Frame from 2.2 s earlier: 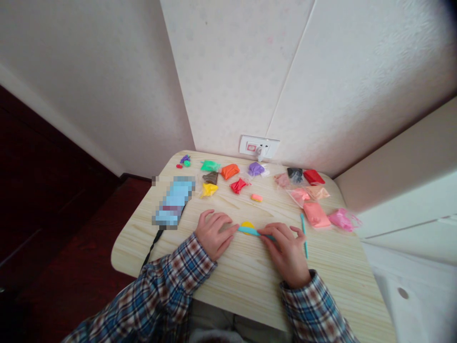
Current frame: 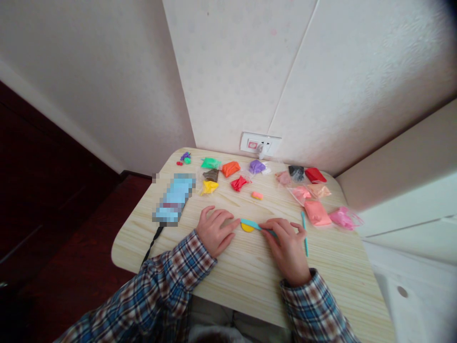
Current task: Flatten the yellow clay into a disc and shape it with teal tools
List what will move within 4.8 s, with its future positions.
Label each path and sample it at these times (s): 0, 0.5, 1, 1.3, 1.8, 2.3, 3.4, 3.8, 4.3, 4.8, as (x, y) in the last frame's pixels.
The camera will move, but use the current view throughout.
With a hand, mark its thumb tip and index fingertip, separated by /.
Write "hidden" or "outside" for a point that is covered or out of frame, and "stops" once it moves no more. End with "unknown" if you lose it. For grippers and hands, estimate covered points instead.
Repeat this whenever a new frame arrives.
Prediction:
teal plastic clay knife: (259, 228) (258, 227) (260, 229) (260, 228) (256, 230) (255, 235) (256, 232) (256, 230) (257, 230) (282, 219)
right hand: (265, 229)/(260, 227) (263, 228)/(260, 227) (264, 230)/(259, 228) (266, 230)/(262, 228) (263, 232)/(257, 230) (259, 236)/(256, 232) (259, 234)/(258, 229) (260, 233)/(258, 229) (260, 231)/(259, 230) (302, 226)/(304, 226)

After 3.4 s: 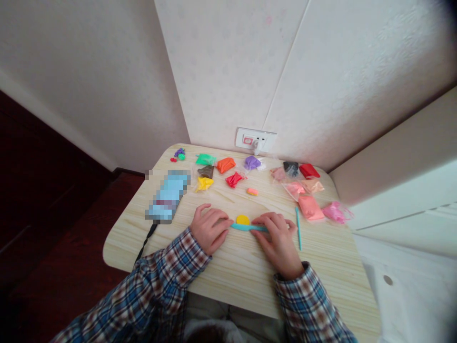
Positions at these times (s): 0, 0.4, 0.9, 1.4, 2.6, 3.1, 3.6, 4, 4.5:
teal plastic clay knife: (251, 228) (251, 226) (252, 226) (277, 214) (284, 216) stops
thin teal sculpting tool: (298, 229) (298, 229) (298, 229) (298, 229) (291, 222) (260, 225) stops
right hand: (254, 230)/(253, 225) (255, 228)/(253, 225) (255, 226)/(253, 226) (296, 221)/(297, 220) (288, 220)/(286, 218) (263, 228)/(257, 222) stops

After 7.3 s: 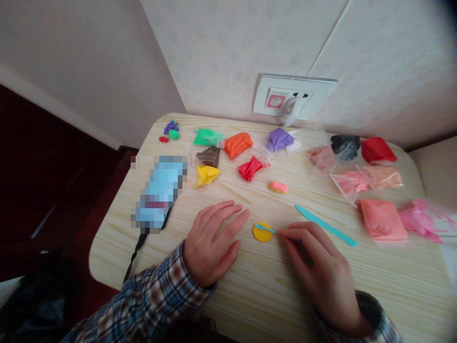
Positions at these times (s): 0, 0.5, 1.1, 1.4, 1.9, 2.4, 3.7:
left hand: (236, 239)/(250, 216) (240, 244)/(258, 228) (240, 242)/(260, 230) (235, 242)/(258, 226) (237, 244)/(259, 231) (240, 242)/(259, 227) (239, 240)/(254, 227)

